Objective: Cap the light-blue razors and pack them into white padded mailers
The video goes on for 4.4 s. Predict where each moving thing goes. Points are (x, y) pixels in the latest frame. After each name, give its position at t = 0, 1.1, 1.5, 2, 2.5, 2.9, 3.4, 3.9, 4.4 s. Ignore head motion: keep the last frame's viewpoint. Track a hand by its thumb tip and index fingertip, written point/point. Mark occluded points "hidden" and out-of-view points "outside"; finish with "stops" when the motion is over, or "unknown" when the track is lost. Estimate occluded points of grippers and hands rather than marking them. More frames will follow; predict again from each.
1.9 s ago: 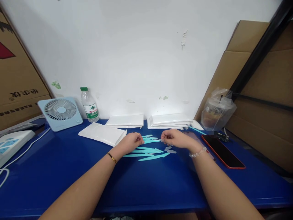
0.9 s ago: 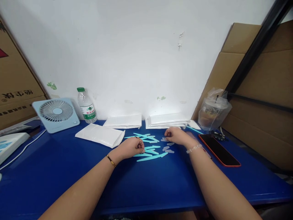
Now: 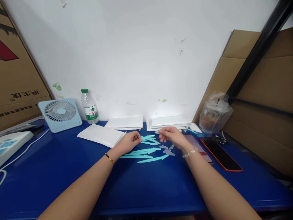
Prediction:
light-blue razor: hidden hidden (142, 153) (142, 153) (142, 153) (142, 153) (146, 149) (147, 142) (147, 140)
left hand: (143, 139)/(140, 140) (143, 148)/(141, 151) (142, 144)/(140, 146) (143, 144)/(142, 145) (143, 146)/(145, 141) (144, 145)/(144, 140) (143, 148)/(141, 151) (143, 144)/(141, 146) (143, 142)/(142, 143)
right hand: (160, 131)/(159, 134) (163, 143)/(163, 144) (162, 143)/(161, 145) (158, 145)/(156, 147) (153, 147)/(150, 137) (163, 145)/(161, 142) (164, 145)/(163, 145) (157, 141)/(156, 140) (157, 138)/(156, 137)

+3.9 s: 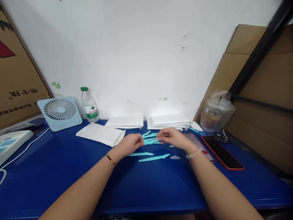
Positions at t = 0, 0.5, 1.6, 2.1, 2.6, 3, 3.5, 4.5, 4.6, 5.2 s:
bunch of light-blue razors: (150, 137) (150, 137) (150, 137) (150, 137) (150, 137) (150, 137) (150, 137) (149, 139) (147, 140) (149, 145)
light-blue razor: (154, 158) (154, 158) (154, 158) (154, 158) (155, 158) (148, 150) (147, 140) hidden hidden hidden
light-blue razor: (139, 154) (139, 154) (147, 145) (147, 145) hidden hidden hidden hidden hidden hidden
clear razor cap: (175, 158) (175, 158) (175, 158) (175, 158) (175, 158) (165, 149) (163, 128) hidden hidden hidden
left hand: (144, 143)/(142, 145) (144, 140)/(142, 142) (143, 147)/(141, 148) (144, 146)/(142, 147) (152, 161)/(149, 155) (143, 150)/(143, 153) (147, 141)/(144, 144) (147, 145)/(144, 131) (147, 145)/(144, 132) (142, 147)/(144, 146)
right hand: (158, 140)/(157, 139) (158, 137)/(157, 136) (160, 145)/(160, 146) (158, 146)/(157, 146) (167, 152)/(166, 147) (169, 151)/(167, 150) (165, 125)/(167, 126) (153, 147)/(151, 132) (151, 149)/(148, 130) (156, 149)/(152, 145)

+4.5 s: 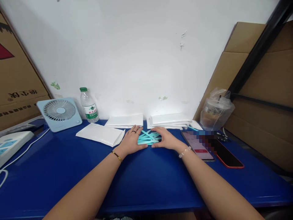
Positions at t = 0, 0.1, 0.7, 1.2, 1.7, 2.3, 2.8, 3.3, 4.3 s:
white padded mailer: (100, 134) (100, 134) (100, 134) (100, 134) (100, 134) (100, 134) (100, 134) (100, 134) (108, 136)
bunch of light-blue razors: (148, 138) (147, 139) (149, 144) (153, 122) (151, 125) (157, 129) (159, 131) (162, 136) (159, 127)
left hand: (147, 144)/(144, 130) (147, 144)/(144, 131) (142, 146)/(144, 145) (140, 129)/(135, 112) (141, 120)/(144, 109) (163, 128)/(157, 115) (162, 149)/(155, 124) (164, 152)/(161, 135) (97, 144)/(115, 126)
right hand: (153, 146)/(151, 132) (151, 149)/(148, 130) (156, 148)/(152, 144) (155, 131)/(154, 129) (147, 132)/(146, 130) (148, 135)/(145, 132) (154, 128)/(153, 130) (159, 122)/(159, 130) (152, 133)/(153, 133)

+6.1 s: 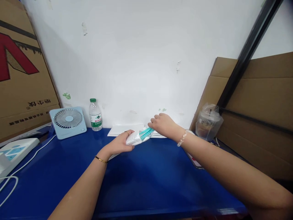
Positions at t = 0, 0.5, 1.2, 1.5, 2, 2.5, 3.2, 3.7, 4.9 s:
white padded mailer: (129, 142) (125, 142) (119, 141) (132, 146) (146, 126) (145, 115) (135, 125) stops
white padded mailer: hidden hidden hidden hidden (172, 127) (172, 127) (164, 128) (158, 126) (118, 125)
bunch of light-blue razors: (146, 133) (136, 129) hidden hidden hidden hidden hidden hidden hidden
left hand: (134, 147)/(138, 138) (133, 142)/(135, 130) (126, 140)/(133, 127) (132, 132)/(135, 128) (133, 133)/(133, 129) (125, 131)/(124, 130) (120, 130)/(121, 133) (139, 136)/(140, 133) (120, 122)/(120, 117)
right hand: (155, 126)/(155, 128) (134, 121)/(135, 124) (131, 120)/(134, 123) (131, 118)/(131, 116) (161, 109)/(164, 112) (153, 102)/(156, 105) (164, 129)/(159, 123) (162, 127)/(160, 128) (142, 137)/(141, 144)

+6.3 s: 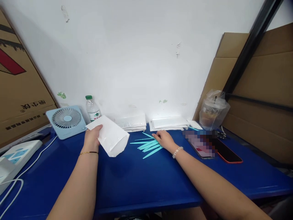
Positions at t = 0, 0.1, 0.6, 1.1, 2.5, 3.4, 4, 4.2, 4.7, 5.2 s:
white padded mailer: (109, 135) (105, 142) stops
bunch of light-blue razors: (149, 145) (150, 145) (154, 146) (163, 156) stops
light-blue razor: hidden hidden hidden (154, 147) (150, 137) (150, 137) hidden hidden hidden hidden
light-blue razor: hidden hidden hidden hidden (156, 151) (156, 151) (156, 151) (156, 151) (155, 147) (148, 143)
left hand: (102, 125)/(98, 122) (102, 131)/(91, 125) (146, 142)/(147, 136) (149, 148)/(149, 148) (145, 143)/(144, 142) (147, 143)/(147, 141) (150, 147)/(149, 150) (143, 143)/(142, 145) (151, 147)/(150, 150) (145, 145)/(147, 139)
right hand: (153, 134)/(158, 140) (153, 135)/(158, 140) (158, 139)/(157, 138) (162, 144)/(161, 145) (161, 145)/(159, 143) (165, 140)/(165, 139) (162, 150)/(163, 149) (165, 143)/(166, 142) (162, 150)/(163, 148) (168, 156)/(167, 153)

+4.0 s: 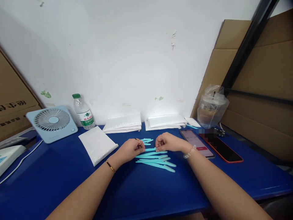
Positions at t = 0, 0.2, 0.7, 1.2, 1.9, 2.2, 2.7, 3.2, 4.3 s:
light-blue razor: (151, 153) (151, 153) (149, 149) (143, 145) hidden hidden hidden hidden hidden
light-blue razor: hidden (150, 157) (150, 157) (150, 157) (148, 149) (148, 145) hidden hidden hidden
light-blue razor: hidden hidden hidden hidden (154, 161) (154, 161) (154, 161) (146, 148) hidden
left hand: (145, 149)/(144, 152) (137, 144)/(137, 146) (145, 149)/(145, 152) (140, 147)/(142, 140) (143, 143)/(142, 149) (144, 145)/(145, 144) (141, 148)/(143, 141) (144, 145)/(144, 149) (139, 143)/(140, 144)
right hand: (157, 152)/(158, 150) (161, 144)/(162, 143) (157, 151)/(158, 149) (163, 158)/(163, 154) (159, 146)/(158, 146) (159, 144)/(158, 145) (165, 154)/(163, 149) (161, 146)/(162, 146) (162, 141)/(160, 139)

